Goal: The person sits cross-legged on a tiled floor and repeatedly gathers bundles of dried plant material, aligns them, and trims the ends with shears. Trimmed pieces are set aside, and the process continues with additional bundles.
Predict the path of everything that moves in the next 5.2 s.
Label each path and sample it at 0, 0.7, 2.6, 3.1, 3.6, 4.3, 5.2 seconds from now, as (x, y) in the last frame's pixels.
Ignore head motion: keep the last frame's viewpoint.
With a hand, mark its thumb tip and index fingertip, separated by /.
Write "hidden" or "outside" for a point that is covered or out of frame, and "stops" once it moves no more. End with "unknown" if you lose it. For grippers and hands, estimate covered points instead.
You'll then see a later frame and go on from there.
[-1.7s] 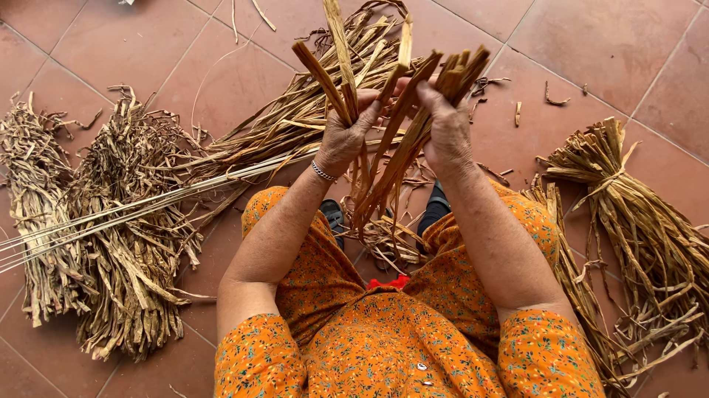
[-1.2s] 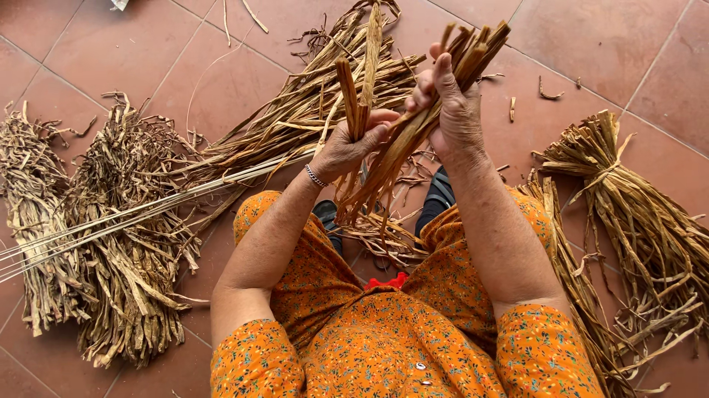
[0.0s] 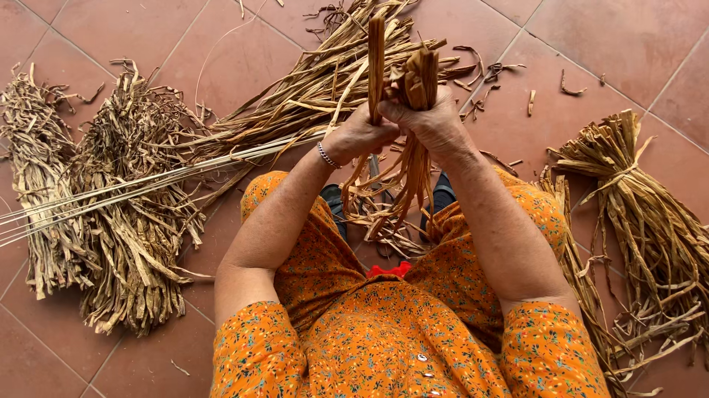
bundle of dried brown stalks: (417, 127) (418, 119) hidden (363, 49) (295, 16) (415, 71) (449, 102)
left hand: (403, 128)/(401, 127) (411, 173)/(418, 142) unknown
right hand: (382, 107)/(384, 93) (409, 89)/(402, 78) (397, 140)/(435, 34) (420, 112)/(424, 102) (510, 95)/(523, 97) (480, 150)/(520, 73) (558, 217)/(571, 210)

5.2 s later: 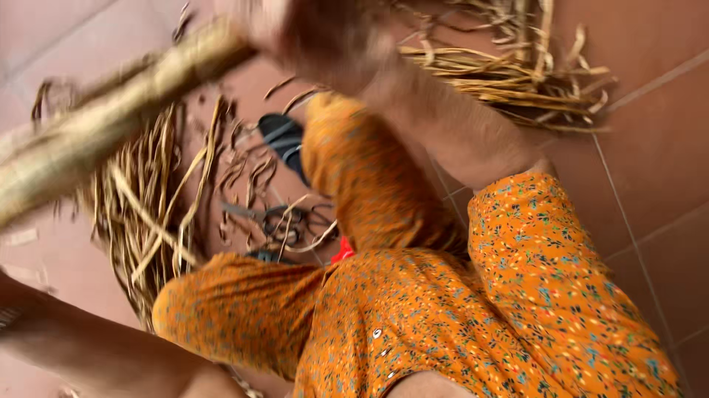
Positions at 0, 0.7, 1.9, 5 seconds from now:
bundle of dried brown stalks: (122, 116) (258, 117) (222, 104) hidden
left hand: outside/(10, 235) (22, 111)/(60, 114) outside/(22, 96) unknown
right hand: (290, 55)/(279, 40) (475, 127)/(460, 115) (372, 124)/(377, 107) (313, 202)/(294, 181)

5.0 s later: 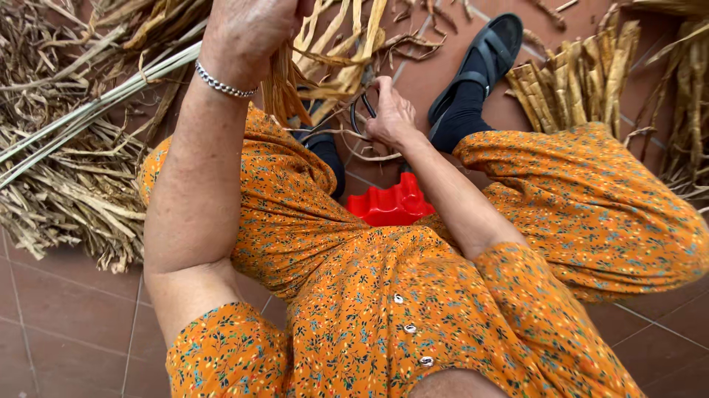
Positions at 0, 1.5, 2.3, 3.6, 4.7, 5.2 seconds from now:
bundle of dried brown stalks: hidden outside (364, 17) (357, 3) (368, 2) (380, 1)
large black-handled shears: (363, 99) (441, 95) (445, 76) (503, 89) (464, 117) (467, 105)
right hand: (373, 118)/(382, 85) (412, 126)/(465, 82) (420, 99)/(460, 72) (520, 103)/(482, 76) (449, 143)/(460, 106) (441, 139)/(490, 94)

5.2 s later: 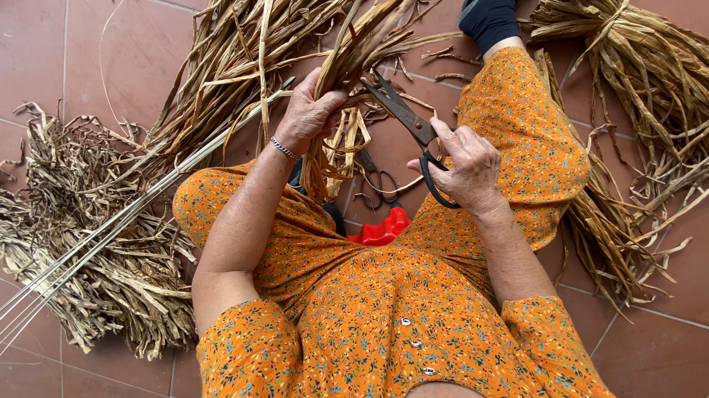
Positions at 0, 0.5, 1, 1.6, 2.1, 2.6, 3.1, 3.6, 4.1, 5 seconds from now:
bundle of dried brown stalks: (335, 80) (344, 81) (344, 77) (349, 86) (368, 97) (347, 99) (346, 105) (336, 96) (340, 106) (274, 60)
large black-handled shears: (419, 133) (424, 130) (435, 143) (434, 141) (436, 139) (460, 131) (457, 119) (447, 138) (453, 116) (413, 133)
left hand: (344, 93)/(342, 73) (357, 95)/(358, 77) (348, 93)/(350, 77) (353, 102)/(356, 84) (371, 114)/(378, 111) (351, 114)/(355, 112) (349, 120)/(354, 118) (333, 117)/(339, 114) (337, 130)/(341, 130) (283, 70)/(292, 68)
right hand: (408, 165)/(433, 119) (414, 162)/(436, 117) (427, 165)/(435, 139) (433, 155)/(425, 138) (445, 152)/(426, 151) (481, 152)/(451, 119) (461, 131)/(437, 118) (470, 146)/(434, 128) (457, 127)/(440, 118) (402, 147)/(419, 142)

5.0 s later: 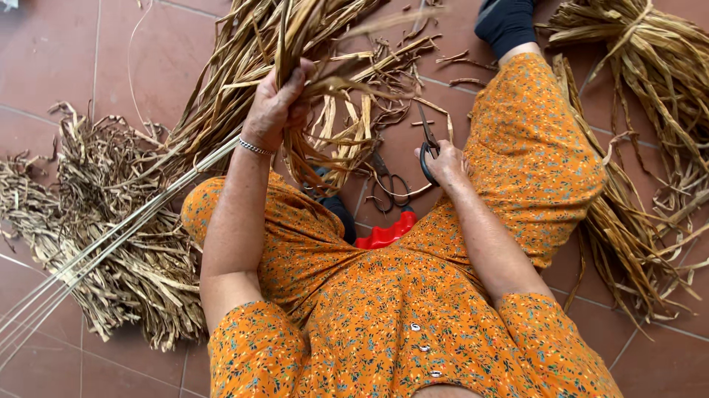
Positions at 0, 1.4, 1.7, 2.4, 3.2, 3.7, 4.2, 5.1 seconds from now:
bundle of dried brown stalks: (292, 66) (527, 71) (664, 149) (571, 181) (564, 135) (564, 135) hidden hidden
large black-handled shears: (428, 138) (401, 156) stops
bunch of thin pale sticks: (116, 227) (116, 227) (116, 227) (116, 227) (116, 227) (116, 227) (153, 202) (160, 173)
few long dried stalks: hidden hidden hidden hidden (384, 101) (465, 86) (475, 64) (495, 21)
left hand: (301, 75)/(310, 73) (483, 116)/(486, 7) (458, 99)/(458, 44) (318, 93)/(310, 86) (348, 101)/(346, 102) (369, 188)/(358, 175) (232, 188)/(220, 160) (212, 168)/(187, 130)
right hand: (416, 152)/(434, 147) (570, 69)/(577, 47) outside (632, 194)/(601, 205) (391, 98)/(390, 105) (490, 29)/(466, 42) unknown

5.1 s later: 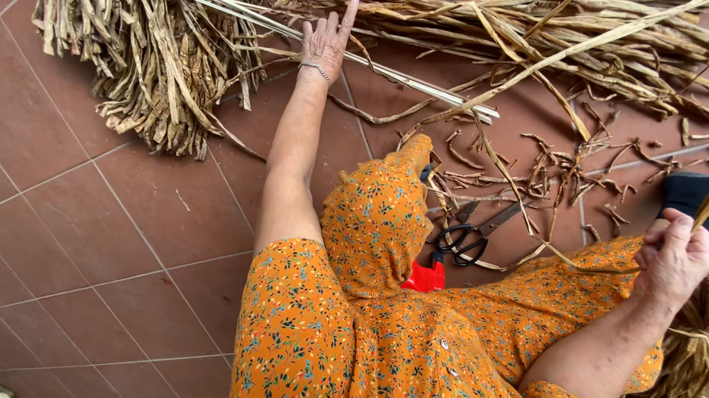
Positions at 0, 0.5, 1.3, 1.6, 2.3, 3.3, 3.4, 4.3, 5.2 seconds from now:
bunch of thin pale sticks: (310, 41) (294, 52) (357, 41) (354, 47) (336, 68) outside (181, 13) stops
few long dried stalks: (654, 254) (575, 174) (614, 139) (601, 103) (539, 121) (641, 236) (650, 241) (596, 215) (568, 210)
left hand: (328, 40)/outside (286, 40)/(301, 33) (346, 34)/(353, 27) (387, 56)/(400, 50) (393, 92)/(395, 90) (224, 8)/outside (268, 2)/outside (555, 134)/(558, 123) (485, 199)/(483, 197)
right hand: (685, 220)/(668, 225) (568, 151)/(558, 140) (617, 130)/(627, 93) (607, 99)/(620, 68) (522, 115)/(504, 114) (684, 227)/(634, 207) (688, 230)/(637, 212) (590, 201)/(578, 188) (615, 204)/(602, 195)

